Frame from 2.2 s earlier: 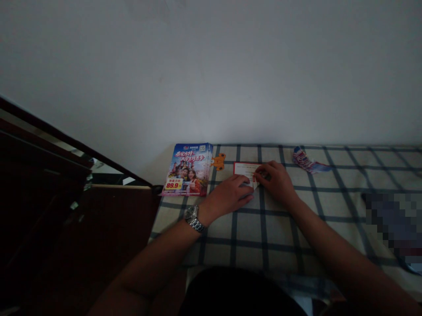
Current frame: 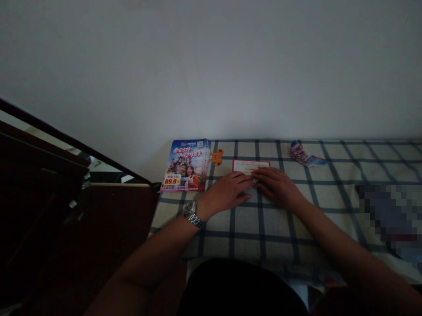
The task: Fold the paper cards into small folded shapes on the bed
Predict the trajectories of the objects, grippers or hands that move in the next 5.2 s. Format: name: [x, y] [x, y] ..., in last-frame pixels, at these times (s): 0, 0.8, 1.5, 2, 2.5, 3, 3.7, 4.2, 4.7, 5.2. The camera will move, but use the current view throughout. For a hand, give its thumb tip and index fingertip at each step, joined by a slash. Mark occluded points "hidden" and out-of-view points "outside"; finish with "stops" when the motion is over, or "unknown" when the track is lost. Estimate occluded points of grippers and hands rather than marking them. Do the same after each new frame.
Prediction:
right hand: [258, 186]/[251, 176] [258, 187]/[251, 181] [258, 187]/[251, 181] [258, 187]/[252, 181] [258, 187]/[252, 183] [258, 187]/[252, 184] [259, 187]/[253, 183] [261, 184]/[260, 185] [260, 186]/[260, 187] [262, 181]/[263, 183]

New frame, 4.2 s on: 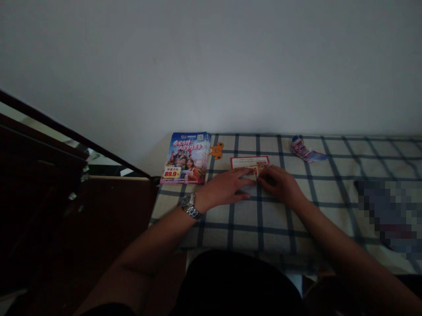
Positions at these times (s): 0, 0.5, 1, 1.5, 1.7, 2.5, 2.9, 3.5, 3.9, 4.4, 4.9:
right hand: [260, 179]/[259, 179] [259, 180]/[259, 181] [261, 175]/[262, 177] [270, 163]/[273, 164] [271, 163]/[273, 164] [260, 172]/[260, 172] [259, 173]/[259, 172] [261, 172]/[262, 172] [269, 164]/[272, 167] [270, 163]/[273, 166] [261, 173]/[259, 169]

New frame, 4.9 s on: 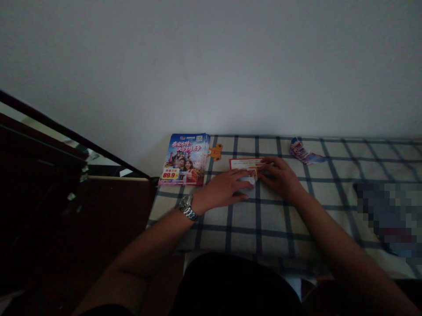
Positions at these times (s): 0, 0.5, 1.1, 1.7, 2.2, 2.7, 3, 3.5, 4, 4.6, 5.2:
left hand: [247, 198]/[253, 189] [247, 196]/[253, 189] [245, 194]/[252, 186] [243, 187]/[250, 185] [245, 181]/[248, 173] [245, 178]/[247, 168] [245, 177]/[247, 167] [244, 175]/[245, 167] [246, 177]/[245, 171] [249, 184]/[250, 177] [249, 189]/[252, 177]
right hand: [260, 174]/[258, 170] [258, 176]/[257, 174] [256, 178]/[251, 174] [256, 179]/[251, 177] [253, 183]/[247, 180] [256, 183]/[246, 180] [257, 183]/[246, 180] [257, 182]/[247, 179] [255, 181]/[246, 178] [257, 181]/[247, 176] [256, 178]/[249, 171]

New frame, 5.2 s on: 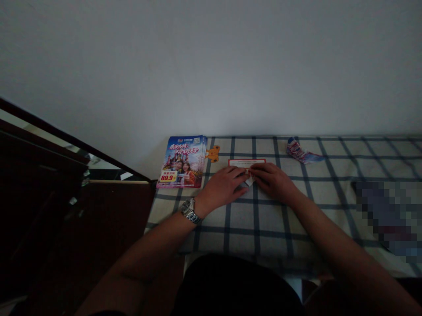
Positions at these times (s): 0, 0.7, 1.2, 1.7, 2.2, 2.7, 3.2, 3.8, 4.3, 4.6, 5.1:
left hand: [248, 190]/[251, 177] [247, 189]/[252, 176] [247, 189]/[253, 175] [247, 191]/[253, 176] [244, 192]/[252, 183] [244, 196]/[251, 185] [244, 195]/[251, 185] [245, 197]/[252, 187] [246, 202]/[252, 183] stops

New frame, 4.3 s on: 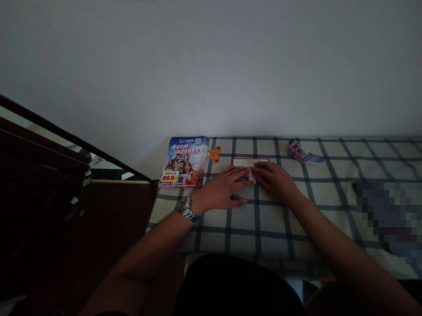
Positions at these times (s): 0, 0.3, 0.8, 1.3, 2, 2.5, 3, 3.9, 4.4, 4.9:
left hand: [247, 203]/[253, 183] [247, 203]/[254, 184] [248, 201]/[254, 184] [248, 199]/[252, 184] [242, 192]/[252, 184] [239, 190]/[250, 183] [241, 189]/[252, 183] [243, 189]/[251, 183] [244, 190]/[252, 184] [243, 185]/[251, 181]

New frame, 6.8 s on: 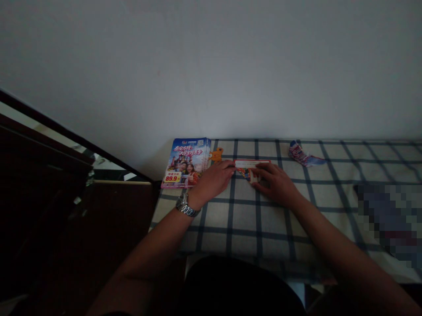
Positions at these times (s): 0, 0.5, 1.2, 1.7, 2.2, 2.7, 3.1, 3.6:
left hand: [233, 174]/[239, 171] [240, 177]/[243, 170] [247, 190]/[255, 180] [248, 190]/[256, 179] [249, 192]/[256, 180] [249, 194]/[256, 187] stops
right hand: [254, 183]/[251, 171] [254, 183]/[251, 171] [256, 182]/[251, 170] [256, 181]/[252, 171] [258, 180]/[258, 178] [259, 178]/[258, 178] [262, 173]/[262, 173] [268, 167]/[269, 168]

